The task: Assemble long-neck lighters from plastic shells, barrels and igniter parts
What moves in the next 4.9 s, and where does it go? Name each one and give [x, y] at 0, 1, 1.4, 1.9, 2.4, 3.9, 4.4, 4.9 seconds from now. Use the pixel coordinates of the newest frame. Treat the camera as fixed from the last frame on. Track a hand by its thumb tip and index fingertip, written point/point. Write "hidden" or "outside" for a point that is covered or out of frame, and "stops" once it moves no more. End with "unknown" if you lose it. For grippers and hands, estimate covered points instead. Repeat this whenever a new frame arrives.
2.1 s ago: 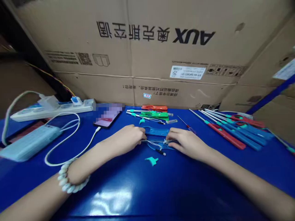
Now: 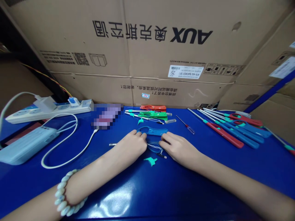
left hand: [139, 145]/[140, 146] [149, 145]/[152, 145] [150, 145]/[152, 147] [151, 147]/[153, 148] [151, 146]/[152, 148] [151, 147]/[154, 148] [152, 147]/[161, 146] [149, 145]/[162, 143]
right hand: [163, 145]/[163, 148] [163, 145]/[163, 148] [164, 146]/[162, 147] [165, 148]/[162, 146] [170, 144]/[168, 147] [169, 146]/[168, 151] stops

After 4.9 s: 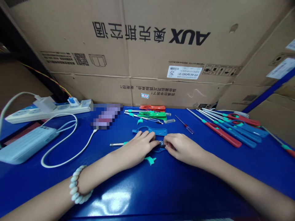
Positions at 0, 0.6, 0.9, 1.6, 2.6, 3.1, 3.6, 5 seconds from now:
metal barrel with wired igniter: [117, 145] [114, 148] [114, 148] [115, 149] [112, 149] [158, 144] [159, 145] [161, 145]
teal plastic trigger: [151, 160] [151, 160] [151, 160] [151, 160] [151, 160] [151, 161] [151, 159] [156, 146]
left hand: [148, 145]/[161, 143] [153, 144]/[161, 146] [151, 141]/[157, 146] [155, 142]/[157, 144] [152, 140]/[157, 145] [147, 155]/[152, 157] [145, 155]/[151, 160] [153, 144]/[155, 146]

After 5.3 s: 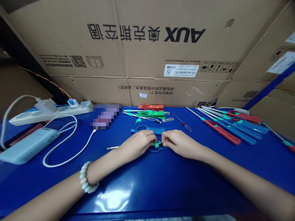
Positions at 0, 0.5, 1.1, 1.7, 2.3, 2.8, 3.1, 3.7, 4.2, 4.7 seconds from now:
metal barrel with wired igniter: [113, 148] [113, 148] [115, 147] [114, 148] [115, 147] [115, 148] [114, 148] [114, 147] [116, 147] [121, 147]
left hand: [153, 143]/[157, 144] [154, 143]/[157, 145] [153, 141]/[157, 144] [153, 141]/[157, 143] [152, 139]/[158, 141] [152, 139]/[158, 142] [153, 140]/[156, 144] [151, 140]/[154, 145] [156, 146]/[153, 148] [154, 151]/[153, 152]
right hand: [165, 143]/[165, 146] [166, 142]/[165, 145] [165, 144]/[165, 146] [165, 143]/[165, 146] [164, 142]/[166, 145] [165, 143]/[166, 145] [165, 144]/[165, 147] [164, 146]/[165, 147] [164, 146]/[165, 148] [167, 150]/[165, 152]

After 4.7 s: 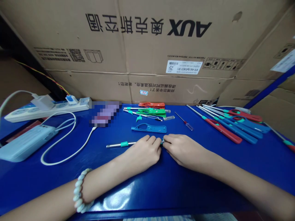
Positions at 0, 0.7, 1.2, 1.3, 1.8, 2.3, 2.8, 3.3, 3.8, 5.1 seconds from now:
metal barrel with wired igniter: [121, 145] [118, 147] [118, 146] [118, 147] [118, 146] [117, 144] [135, 141] stops
left hand: [155, 149]/[154, 150] [151, 146]/[155, 147] [150, 148]/[157, 149] [150, 148]/[157, 149] [150, 148]/[157, 149] [148, 147]/[157, 148] [139, 127]/[147, 127] [139, 129]/[144, 128] [138, 129]/[143, 129] [142, 130]/[142, 133]
right hand: [168, 148]/[166, 150] [176, 144]/[165, 147] [178, 148]/[173, 153] [176, 145]/[170, 150] [169, 139]/[168, 142] [169, 139]/[168, 142] [168, 137]/[167, 139] [161, 129]/[160, 131] [164, 128]/[162, 132] [170, 129]/[167, 129]

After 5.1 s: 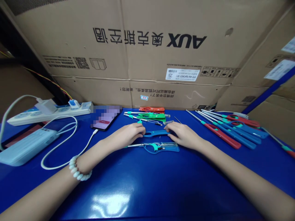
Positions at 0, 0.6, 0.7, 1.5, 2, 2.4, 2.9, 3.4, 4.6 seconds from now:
blue lighter shell base half: [162, 149] [162, 149] [162, 149] [161, 149] [161, 149] [161, 149] [161, 149] [161, 148] [158, 135]
blue lighter shell cover half: [155, 133] [162, 138] [162, 140] [161, 144] [161, 145] [161, 146] [161, 146] [161, 146] [158, 132]
metal barrel with wired igniter: [136, 145] [136, 145] [136, 145] [142, 143] [142, 144] [142, 144] [142, 144] [142, 144] [115, 126]
left hand: [143, 134]/[143, 137] [146, 140]/[146, 144] [144, 142]/[145, 147] [141, 144]/[147, 143] [140, 145]/[144, 144] [140, 146]/[143, 146] [140, 146]/[142, 147] [141, 147]/[142, 146] [145, 130]/[143, 132]
right hand: [170, 134]/[167, 133] [168, 143]/[166, 138] [167, 144]/[166, 140] [171, 148]/[168, 142] [170, 151]/[169, 144] [170, 151]/[169, 144] [168, 153]/[168, 145] [169, 152]/[168, 145] [166, 140]/[168, 138]

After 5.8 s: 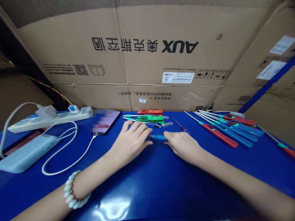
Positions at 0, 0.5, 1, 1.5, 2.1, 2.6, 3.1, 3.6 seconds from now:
blue lighter shell base half: [159, 139] [158, 140] [158, 146] [158, 145] [159, 145] [159, 145] [158, 133] [161, 140]
blue lighter shell cover half: [159, 136] [158, 137] [158, 144] [158, 142] [159, 143] [159, 142] [158, 130] [161, 137]
metal barrel with wired igniter: hidden hidden [119, 142] [119, 142] [120, 145] [121, 145] [114, 130] [108, 146]
teal plastic trigger: hidden hidden [152, 145] [152, 143] [153, 143] [154, 143] [143, 131] hidden
left hand: [152, 140]/[151, 131] [146, 136]/[142, 138] [153, 145]/[148, 144] [152, 144]/[146, 146] [150, 146]/[148, 149] [153, 143]/[148, 148] [145, 131]/[139, 135] [150, 141]/[152, 137]
right hand: [166, 141]/[167, 141] [169, 139]/[167, 140] [164, 147]/[163, 146] [160, 148]/[164, 145] [159, 148]/[164, 144] [158, 147]/[163, 145] [168, 136]/[169, 135] [166, 142]/[170, 140]

